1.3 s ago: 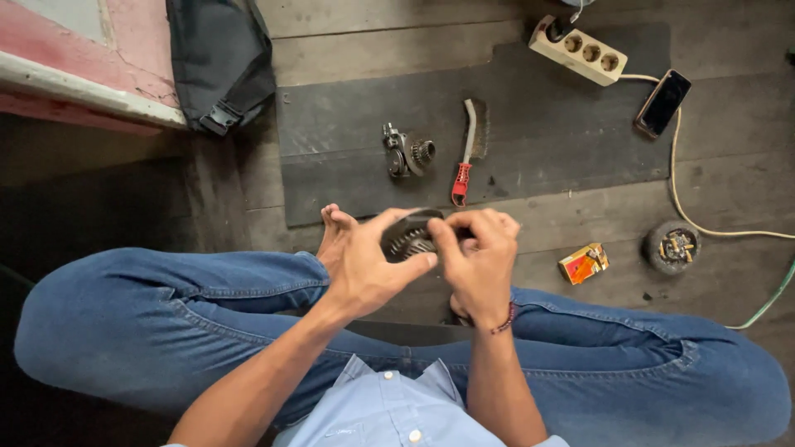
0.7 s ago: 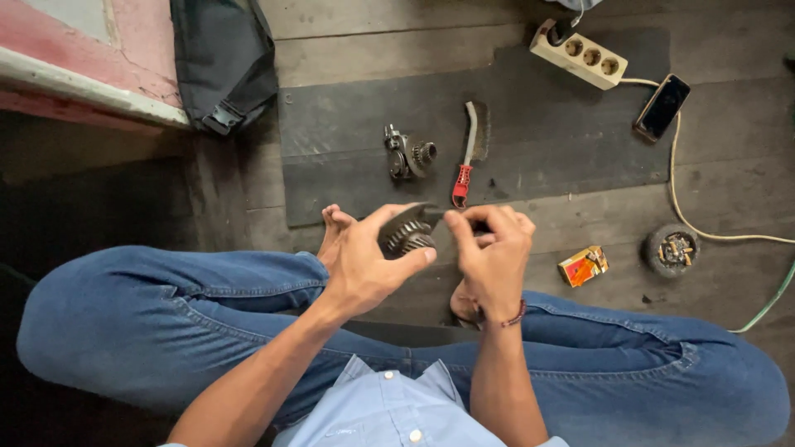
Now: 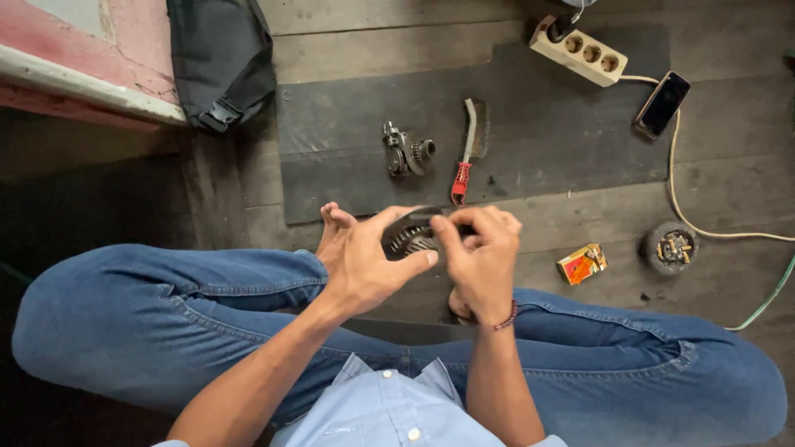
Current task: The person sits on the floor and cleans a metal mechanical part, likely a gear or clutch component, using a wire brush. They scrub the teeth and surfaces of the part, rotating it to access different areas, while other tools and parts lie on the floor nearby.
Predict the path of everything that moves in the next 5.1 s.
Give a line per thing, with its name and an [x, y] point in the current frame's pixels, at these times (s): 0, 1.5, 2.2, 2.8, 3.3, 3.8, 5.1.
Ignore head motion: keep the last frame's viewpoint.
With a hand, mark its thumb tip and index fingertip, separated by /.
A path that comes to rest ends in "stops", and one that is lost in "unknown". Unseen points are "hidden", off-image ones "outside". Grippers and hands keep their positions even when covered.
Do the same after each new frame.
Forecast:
metal disc with gear hub: [411, 235] [406, 225] [383, 198] [379, 196] [380, 197] [382, 200] [386, 204]
small dark scrubbing tool: [457, 228] [450, 214] [438, 221] [428, 236] [438, 229] [443, 225] [444, 221]
left hand: [437, 258]/[426, 216] [399, 211]/[420, 203] [383, 192]/[382, 175] [379, 191]/[380, 182] [379, 191]/[380, 182] [381, 192]/[381, 185] [388, 205]/[385, 188]
right hand: [434, 221]/[446, 232] [445, 209]/[455, 223] [430, 216]/[436, 233] [419, 235]/[431, 244] [430, 224]/[440, 235] [434, 221]/[445, 231] [435, 222]/[437, 217]

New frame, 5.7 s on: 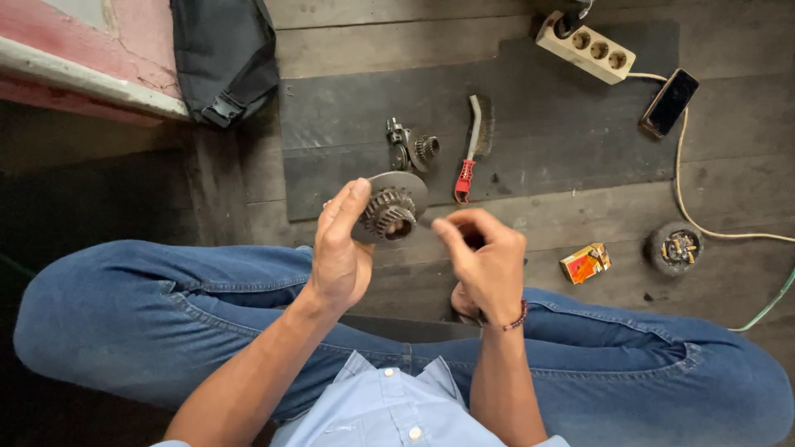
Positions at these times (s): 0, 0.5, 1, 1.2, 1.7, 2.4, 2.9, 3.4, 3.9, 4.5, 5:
metal disc with gear hub: [391, 207] [388, 219] [393, 240] [394, 233] [397, 231] [416, 234] [430, 229] [423, 232] [425, 225] [428, 236] [430, 246]
small dark scrubbing tool: [447, 230] [412, 211] [419, 204] [365, 247] [407, 219] [444, 199] [446, 204] [429, 224] [414, 246] [440, 207] [456, 201]
left hand: [370, 184]/[385, 185] [363, 180]/[358, 177] [387, 196]/[392, 207] [380, 193]/[368, 207] [376, 196]/[383, 190] [402, 204]/[425, 205] [414, 225]/[441, 191] [408, 221]/[432, 198] [409, 219]/[431, 200] [418, 222]/[435, 209] [415, 235]/[438, 217]
right hand: [436, 226]/[442, 226] [425, 228]/[403, 211] [427, 217]/[427, 192] [377, 254]/[366, 235] [405, 227]/[409, 195] [450, 216]/[449, 190] [452, 219]/[453, 192] [434, 238]/[434, 212] [423, 246]/[422, 222] [446, 222]/[445, 195] [459, 216]/[462, 189]

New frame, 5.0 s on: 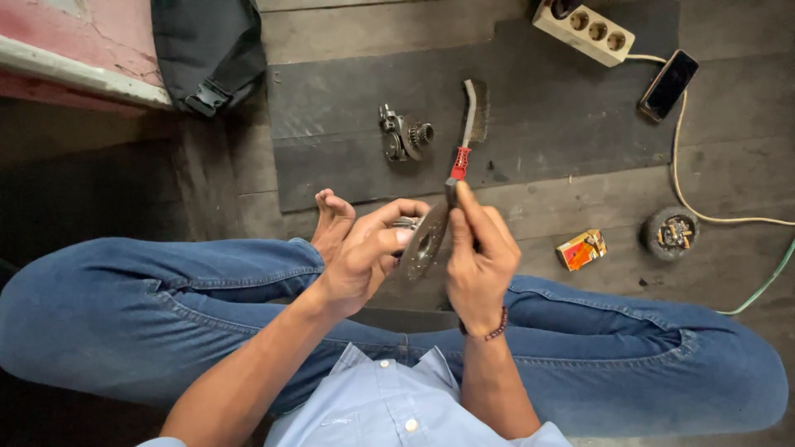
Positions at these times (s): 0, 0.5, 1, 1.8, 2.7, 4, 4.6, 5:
metal disc with gear hub: [425, 242] [420, 229] [419, 230] [415, 227] [417, 227] [413, 219] [422, 232] [424, 230]
small dark scrubbing tool: [451, 196] [445, 188] [437, 197] [442, 186] [438, 190] [439, 198] [449, 208] [437, 229]
left hand: [410, 231]/[433, 212] [408, 218]/[427, 202] [407, 215]/[428, 201] [401, 214]/[422, 197] [403, 216]/[424, 197] [399, 202]/[420, 187] [402, 213]/[429, 196] [411, 204]/[433, 193]
right hand: [454, 212]/[457, 184] [446, 204]/[448, 177] [441, 211]/[443, 184] [447, 200]/[447, 174] [443, 205]/[445, 179] [442, 210]/[443, 183] [459, 228]/[454, 195] [448, 250]/[445, 214]

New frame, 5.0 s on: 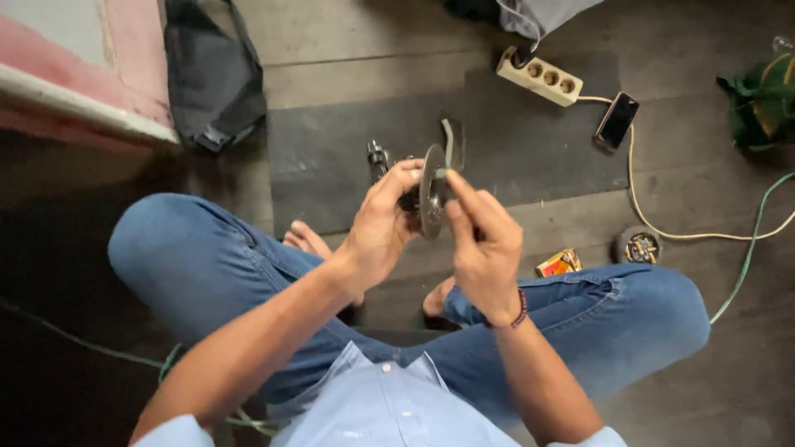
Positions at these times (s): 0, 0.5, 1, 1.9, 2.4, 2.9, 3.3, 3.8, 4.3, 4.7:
metal disc with gear hub: [431, 192] [437, 206] [437, 212] [435, 202] [428, 206] [431, 210] [427, 210] [426, 210] [432, 208] [428, 201]
small dark scrubbing tool: [442, 187] [448, 189] [455, 177] [431, 226] [439, 183] [443, 188] [430, 215] [430, 204] [443, 186] [429, 200]
left hand: [420, 169]/[437, 163] [425, 185]/[446, 180] [420, 197]/[442, 184] [417, 206]/[438, 181] [414, 193]/[435, 178] [417, 197]/[436, 180] [413, 196]/[432, 180] [411, 198]/[432, 182] [417, 210]/[427, 181] [416, 205]/[425, 173]
right hand: [451, 206]/[448, 173] [456, 210]/[454, 178] [466, 195]/[461, 170] [440, 236]/[429, 214] [449, 200]/[444, 175] [454, 205]/[448, 179] [442, 226]/[436, 204] [440, 214]/[434, 192] [453, 201]/[447, 175] [440, 212]/[433, 188]

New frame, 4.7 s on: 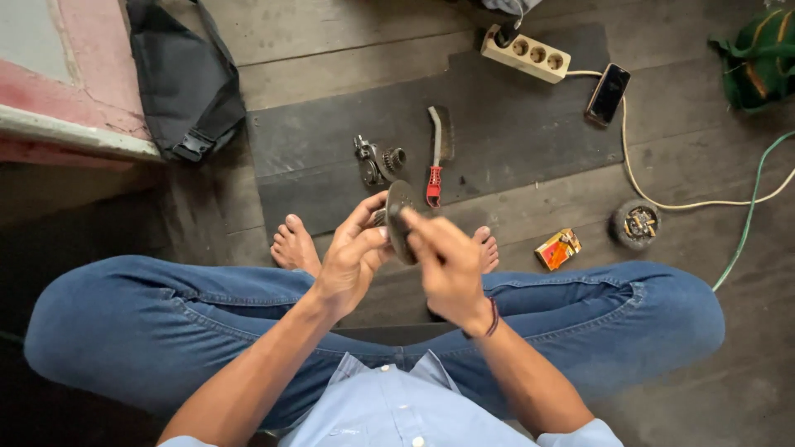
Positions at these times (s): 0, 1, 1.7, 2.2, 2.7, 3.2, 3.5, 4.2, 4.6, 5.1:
small dark scrubbing tool: [400, 222] [403, 219] [399, 232] [408, 208] [401, 230] [399, 230] [406, 218] [402, 223] [398, 225] [409, 218]
left hand: [387, 228]/[396, 194] [383, 226]/[399, 198] [382, 225]/[398, 197] [373, 222]/[395, 195] [374, 219]/[393, 190] [375, 228]/[389, 194] [384, 233]/[396, 198] stops

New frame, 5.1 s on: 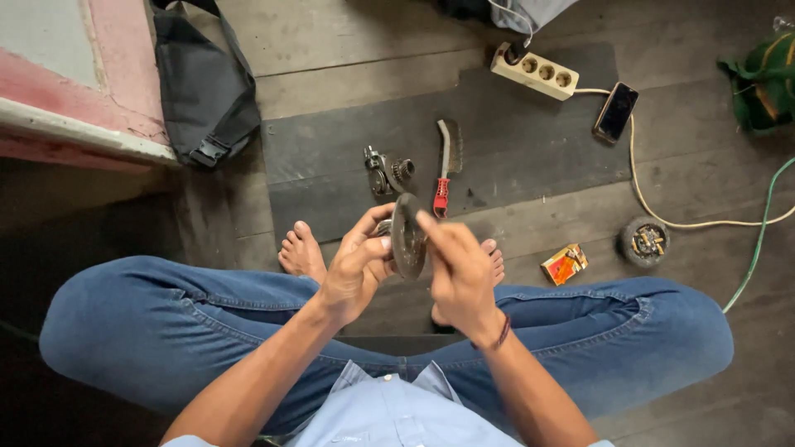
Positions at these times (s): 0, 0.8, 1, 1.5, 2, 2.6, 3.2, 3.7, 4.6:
small dark scrubbing tool: [415, 223] [414, 211] [407, 241] [404, 242] [416, 209] [404, 244] [424, 209] [414, 230] [412, 229]
left hand: [389, 238]/[403, 206] [383, 232]/[404, 205] [390, 235]/[411, 209] [383, 223]/[411, 218] [382, 223]/[396, 211] [391, 239]/[409, 207] [392, 248]/[402, 205] [397, 249]/[405, 213] [398, 259]/[399, 224]
right hand: [431, 243]/[419, 216] [433, 235]/[419, 211] [426, 259]/[409, 237] [426, 259]/[407, 237] [436, 242]/[423, 210] [426, 260]/[407, 235] [444, 238]/[431, 209] [429, 253]/[415, 228] [429, 251]/[416, 225]

